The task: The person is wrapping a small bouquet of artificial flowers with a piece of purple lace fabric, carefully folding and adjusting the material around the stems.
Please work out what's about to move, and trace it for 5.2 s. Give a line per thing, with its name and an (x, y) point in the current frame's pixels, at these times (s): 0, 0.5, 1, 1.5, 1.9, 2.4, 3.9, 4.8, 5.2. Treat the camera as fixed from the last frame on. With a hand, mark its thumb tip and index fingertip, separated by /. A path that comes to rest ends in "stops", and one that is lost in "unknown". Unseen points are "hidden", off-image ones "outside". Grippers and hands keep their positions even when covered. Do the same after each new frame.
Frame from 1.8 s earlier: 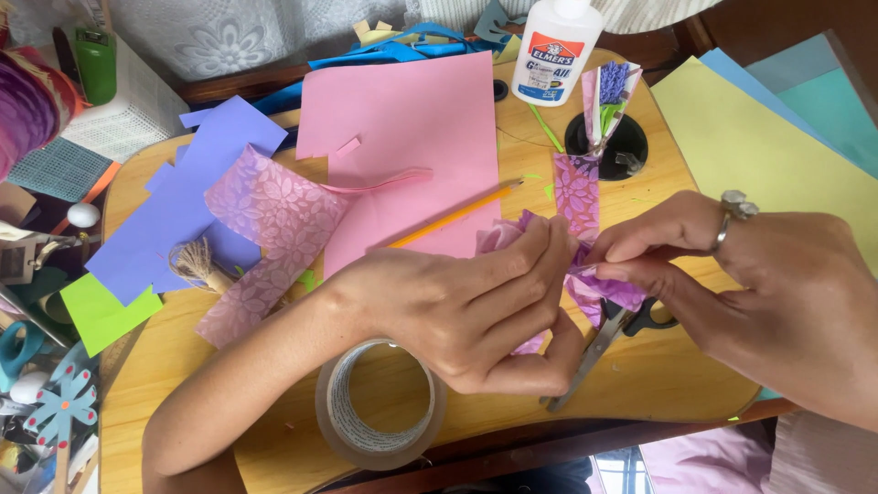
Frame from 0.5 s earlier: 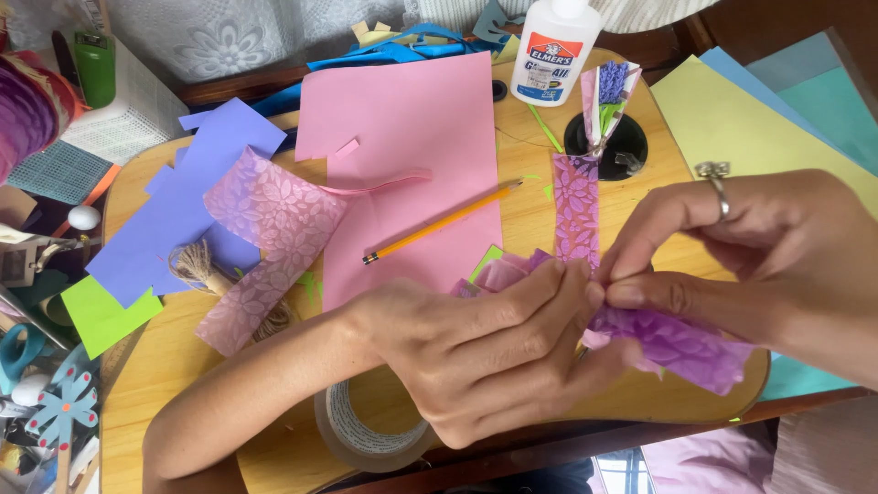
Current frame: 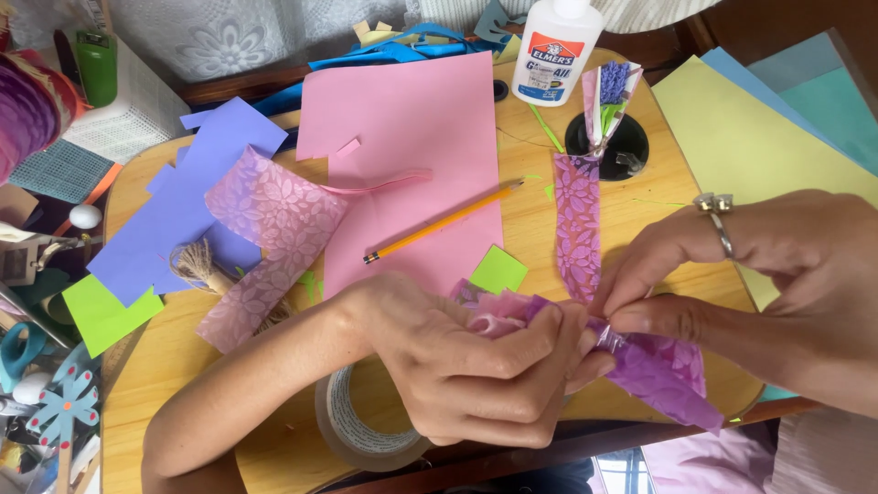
small pink flower bouquet in pink and purple wrap: (593, 338) (586, 343) (658, 195) (506, 70) (522, 84) (547, 91) (495, 179) (485, 227) (485, 227)
short piece of purple floral lace: (468, 292) (468, 292) (468, 292) (468, 292) (468, 292) (468, 292) (472, 319) (504, 197) (495, 210)
left hand: (595, 356)/(574, 354) (570, 361)/(562, 360) (548, 233)/(533, 201) (496, 162)/(468, 115) (504, 163)/(475, 134) (484, 132)/(482, 81) (491, 196)/(498, 149) (524, 203)/(541, 183) (516, 212)/(535, 189)
right hand: (611, 314)/(611, 314) (595, 325)/(591, 329) (652, 106)/(587, 121) (553, 186)/(532, 127) (496, 170)/(517, 129) (543, 137)/(537, 124) (533, 352)/(533, 347) (577, 202)/(576, 166) (583, 209)/(581, 203)

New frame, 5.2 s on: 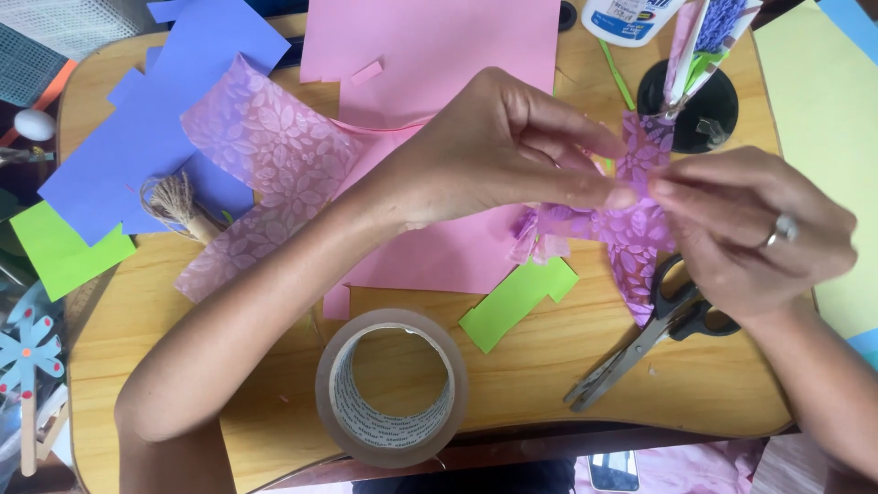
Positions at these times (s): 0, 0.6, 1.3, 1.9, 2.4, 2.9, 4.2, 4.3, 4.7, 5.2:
short piece of purple floral lace: (624, 213) (619, 192) (678, 129) (584, 79) (488, 113) (478, 110) (462, 115) (457, 118) (452, 151) (438, 148)
left hand: (615, 201)/(632, 166) (607, 170)/(616, 166) (623, 170)/(617, 142) (584, 108)/(587, 77) (495, 162)/(489, 118) (466, 121)/(469, 107) (462, 137)/(463, 150) (459, 140)/(460, 151) (417, 150)/(430, 162) (433, 165)/(414, 175)
right hand: (671, 193)/(671, 185) (622, 216)/(652, 165) (681, 207)/(723, 81) (603, 142)/(605, 119) (547, 123)/(543, 125) (529, 167)/(506, 88) (500, 132)/(499, 129) (496, 135)/(496, 137) (480, 158)/(498, 158) (480, 156)/(468, 145)

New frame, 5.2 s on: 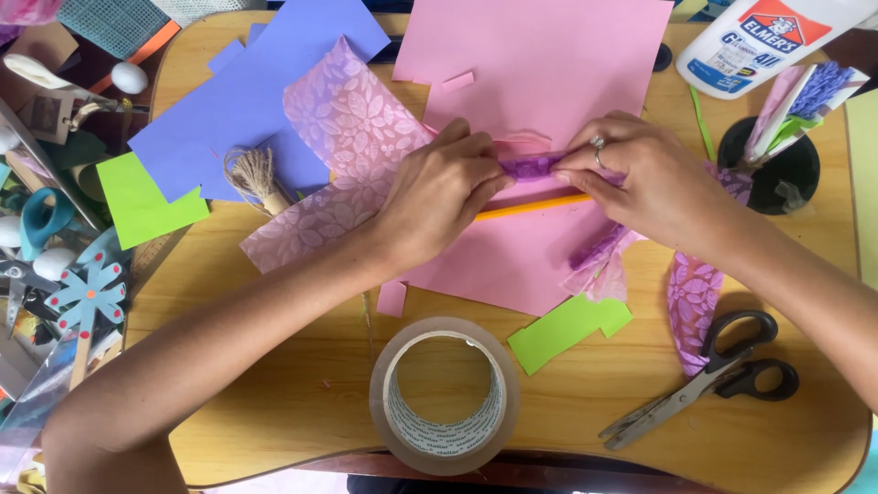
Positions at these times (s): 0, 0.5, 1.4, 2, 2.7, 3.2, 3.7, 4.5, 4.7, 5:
small pink flower bouquet in pink and purple wrap: (604, 254) (604, 254) (604, 254) (604, 254) (604, 254) (770, 84) (811, 113) (814, 124) (803, 121) (816, 121)
short piece of purple floral lace: (531, 167) (530, 169) (550, 164) (634, 180) (795, 174) outside outside outside outside (877, 92)
left hand: (514, 180)/(492, 187) (499, 175)/(484, 178) (536, 171)/(527, 167) (635, 193)/(619, 195) (625, 220)/(591, 236) (746, 141)/(750, 115) (806, 188)/(810, 158) (803, 189)/(777, 172) (792, 186)/(772, 164) (778, 191)/(801, 73)
right hand: (560, 180)/(549, 167) (562, 174)/(557, 164) (558, 178)/(558, 165) (648, 191)/(649, 172) (799, 213)/(818, 190) (877, 170)/outside (799, 148)/(830, 164) (765, 173)/(788, 174) (756, 164)/(781, 150) (739, 169)/(793, 139)

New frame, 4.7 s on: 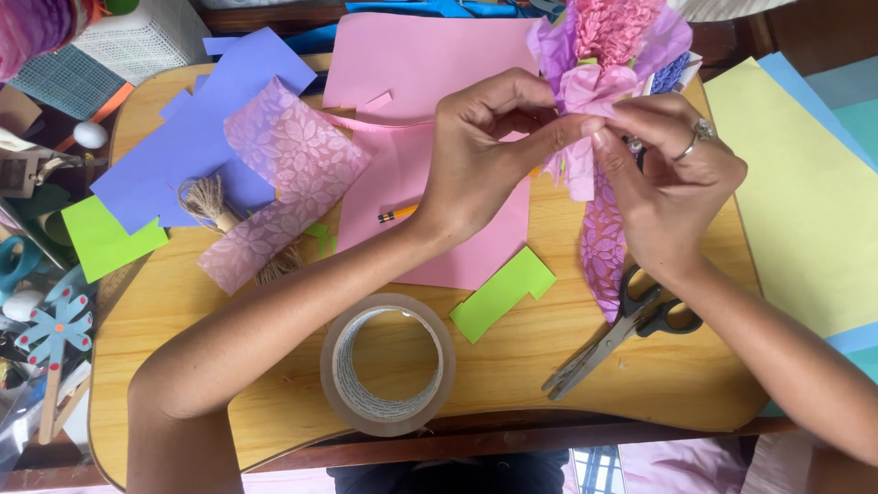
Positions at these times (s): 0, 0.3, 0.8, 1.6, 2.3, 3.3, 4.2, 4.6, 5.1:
small pink flower bouquet in pink and purple wrap: (593, 82) (609, 83) (610, 81) (596, 70) (574, 66) (568, 69) (600, 76) (609, 74) (603, 69)
short piece of purple floral lace: (661, 44) (656, 59) (647, 81) (669, 35) (642, 41) (631, 49) (649, 47) (663, 40) (664, 32)
left hand: (591, 129)/(577, 116) (596, 138)/(579, 48) (589, 134)/(576, 49) (595, 115)/(572, 26) (585, 108)/(572, 27) (578, 110)/(565, 31) (595, 118)/(598, 55) (600, 113)/(599, 40) (605, 102)/(607, 32)
right hand: (595, 126)/(607, 112) (591, 135)/(616, 104) (600, 136)/(657, 84) (604, 115)/(634, 86) (591, 113)/(594, 91) (575, 113)/(587, 93) (613, 104)/(633, 77) (621, 98)/(640, 67) (616, 107)/(628, 77)

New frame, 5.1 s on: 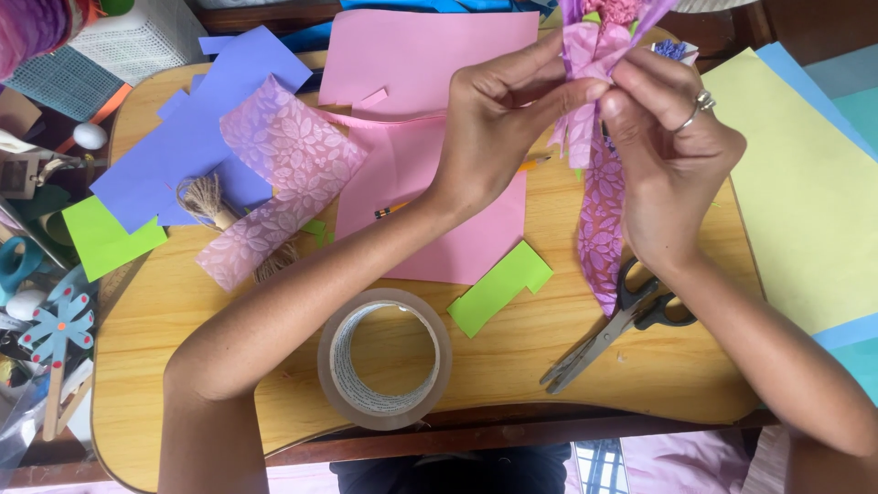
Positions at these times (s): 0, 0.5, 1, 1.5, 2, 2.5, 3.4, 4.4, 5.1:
small pink flower bouquet in pink and purple wrap: (593, 58) (603, 53) (617, 57) (607, 47) (613, 56) (627, 55) (610, 52) (680, 98) (615, 62)
short piece of purple floral lace: (653, 19) (665, 18) (681, 20) (665, 23) (674, 28) (670, 28) (663, 29) (706, 45) hidden
left hand: (596, 91)/(596, 20) (596, 99)/(591, 10) (606, 100)/(601, 76) (600, 87)/(604, 68) (609, 106)/(610, 67) (621, 97)/(624, 69) (614, 90)/(598, 99) (626, 103)/(635, 74) (622, 96)/(608, 101)
right hand: (607, 96)/(618, 66) (600, 97)/(629, 62) (610, 96)/(636, 73) (609, 92)/(623, 70) (602, 91)/(619, 76) (615, 86)/(633, 60) (615, 97)/(632, 67) (629, 115)/(668, 56) (657, 98)/(685, 54)

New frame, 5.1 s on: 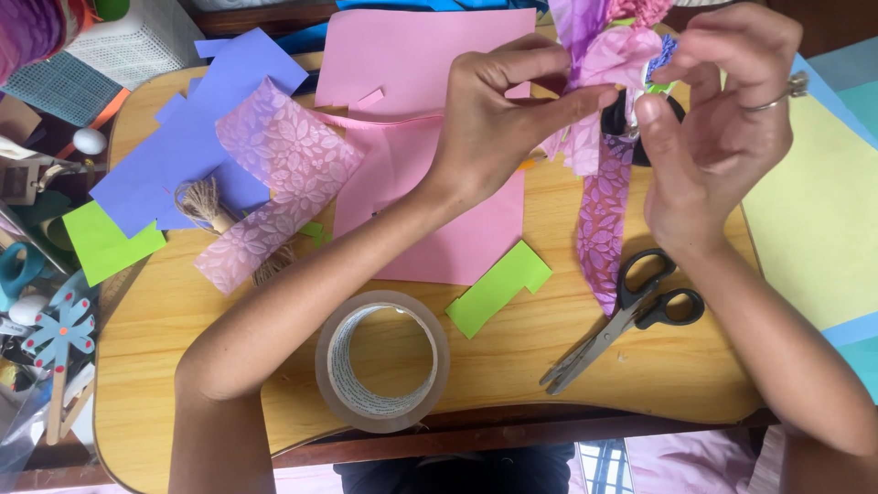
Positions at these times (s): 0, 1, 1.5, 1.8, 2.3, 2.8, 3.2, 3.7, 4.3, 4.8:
small pink flower bouquet in pink and purple wrap: (606, 58) (597, 93) (608, 90) (603, 76) (614, 76) (587, 71) (574, 51) (595, 71) (597, 77) (578, 46)
short piece of purple floral lace: hidden (650, 76) (650, 77) (654, 59) (661, 63) (632, 67) (623, 58) (651, 54) (660, 36) (666, 53)
left hand: (613, 92)/(600, 97) (584, 149)/(602, 122) (597, 145)/(615, 119) (601, 122)/(615, 96) (611, 123)/(626, 92) (591, 112)/(602, 93) (584, 91)/(596, 52) (598, 114)/(615, 93) (600, 117)/(621, 94) (584, 105)/(594, 62)
right hand: (648, 94)/(677, 48) (648, 103)/(645, 77) (641, 93)/(648, 46) (633, 84)/(647, 79) (634, 81)/(650, 74) (604, 112)/(715, 36) (621, 82)/(639, 78) (622, 86)/(639, 80) (621, 81)/(630, 81) (636, 82)/(649, 61)

